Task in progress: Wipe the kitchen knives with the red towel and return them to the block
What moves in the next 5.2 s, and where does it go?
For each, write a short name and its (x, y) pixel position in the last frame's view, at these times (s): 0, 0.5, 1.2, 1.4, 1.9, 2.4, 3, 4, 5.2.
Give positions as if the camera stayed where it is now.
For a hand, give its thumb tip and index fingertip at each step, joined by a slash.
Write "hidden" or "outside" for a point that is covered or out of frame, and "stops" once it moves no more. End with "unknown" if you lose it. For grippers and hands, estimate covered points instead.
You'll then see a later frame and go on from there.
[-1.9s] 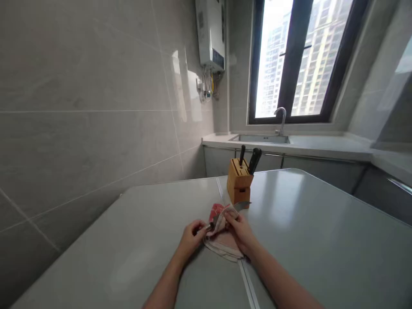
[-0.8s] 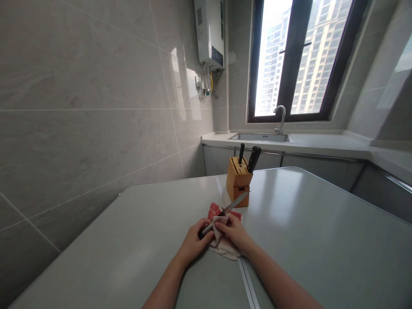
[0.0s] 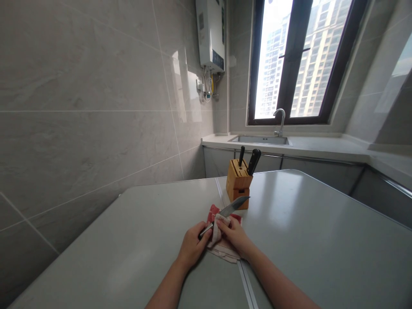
black-handled kitchen knife: (223, 214) (221, 212) (217, 208) (226, 214) (228, 215) (227, 213) (219, 209) (226, 214) (227, 211)
right hand: (218, 220)/(218, 221) (219, 220)/(216, 217) (218, 224)/(216, 225) (217, 225)/(216, 220) (218, 223)/(220, 224) (219, 220)/(220, 223) (219, 220)/(218, 220) (216, 224)/(216, 224) (214, 229)/(217, 226)

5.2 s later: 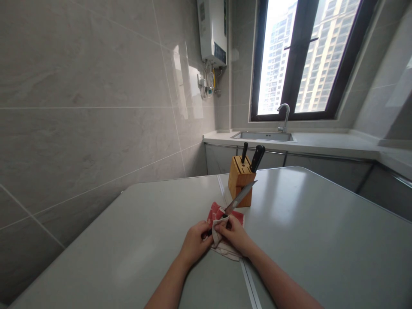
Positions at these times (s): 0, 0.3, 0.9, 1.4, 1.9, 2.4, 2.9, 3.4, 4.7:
left hand: (217, 233)/(216, 235) (214, 230)/(216, 233) (213, 228)/(214, 228) (216, 236)/(213, 236) (216, 236)/(217, 235) (214, 232)/(218, 231) (211, 225)/(212, 228) (208, 222)/(211, 234) (217, 231)/(219, 231)
right hand: (217, 226)/(220, 223) (218, 224)/(218, 220) (220, 218)/(222, 225) (215, 230)/(216, 217) (216, 229)/(216, 215) (217, 224)/(217, 223) (217, 225)/(217, 222) (217, 225)/(215, 218) (218, 223)/(217, 222)

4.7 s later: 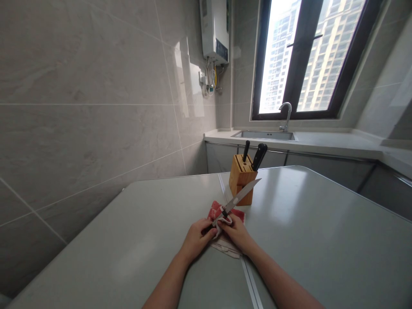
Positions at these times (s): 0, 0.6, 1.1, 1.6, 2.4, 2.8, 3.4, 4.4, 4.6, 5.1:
left hand: (218, 229)/(220, 229) (217, 229)/(219, 224) (214, 232)/(214, 229) (212, 230)/(216, 230) (213, 225)/(216, 231) (211, 222)/(214, 231) (212, 223)/(214, 232) (216, 228)/(216, 233) (216, 232)/(214, 234) (212, 223)/(217, 230)

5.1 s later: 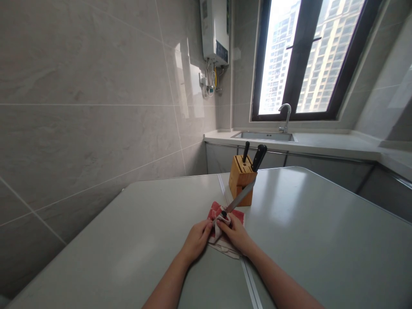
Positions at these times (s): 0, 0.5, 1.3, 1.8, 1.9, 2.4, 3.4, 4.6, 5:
black-handled kitchen knife: (230, 208) (226, 207) (231, 207) (235, 211) (235, 211) (234, 208) (224, 201) (232, 207) (229, 206)
right hand: (219, 221)/(218, 221) (218, 220)/(215, 216) (218, 220)/(218, 217) (225, 214)/(227, 218) (225, 213)/(227, 218) (226, 212)/(227, 215) (225, 213)/(224, 211) (227, 212)/(226, 214) (226, 212)/(226, 214)

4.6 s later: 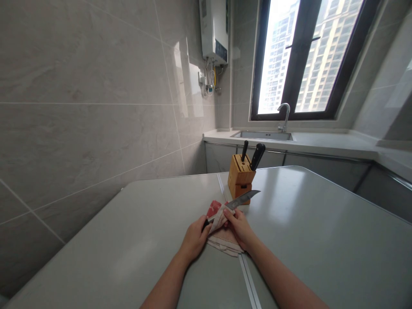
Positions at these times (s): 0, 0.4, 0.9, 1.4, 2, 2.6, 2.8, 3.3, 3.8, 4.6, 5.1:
black-handled kitchen knife: (230, 206) (228, 204) (227, 204) (222, 199) (232, 208) (234, 209) (232, 208) (232, 208) (231, 208) (226, 203) (228, 211)
right hand: (225, 210)/(225, 212) (225, 211)/(225, 212) (225, 210)/(224, 212) (224, 212)/(222, 212) (224, 214)/(224, 210) (226, 211)/(224, 209) (222, 216)/(223, 210) (227, 211)/(225, 209) (226, 210)/(225, 209) (232, 206)/(231, 205) (227, 210)/(225, 210)

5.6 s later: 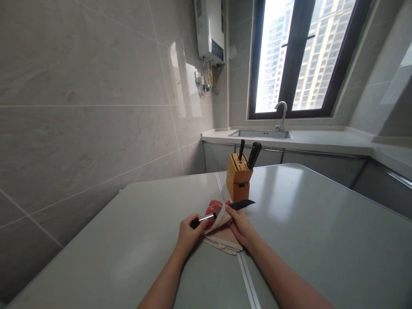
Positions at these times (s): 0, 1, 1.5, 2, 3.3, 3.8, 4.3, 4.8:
black-handled kitchen knife: (223, 212) (213, 210) (207, 210) (207, 211) (201, 208) (205, 208) (203, 210) (201, 211)
left hand: (207, 220)/(204, 225) (195, 214)/(192, 218) (188, 211)/(185, 216) (189, 210)/(189, 218) (181, 209)/(184, 219) (185, 209)/(189, 216) (185, 210)/(185, 223) (183, 210)/(183, 225)
right hand: (227, 206)/(225, 207) (231, 203)/(233, 206) (232, 203)/(232, 206) (233, 202)/(233, 204) (233, 204)/(231, 202) (229, 206)/(227, 205) (231, 204)/(229, 202) (234, 202)/(233, 203)

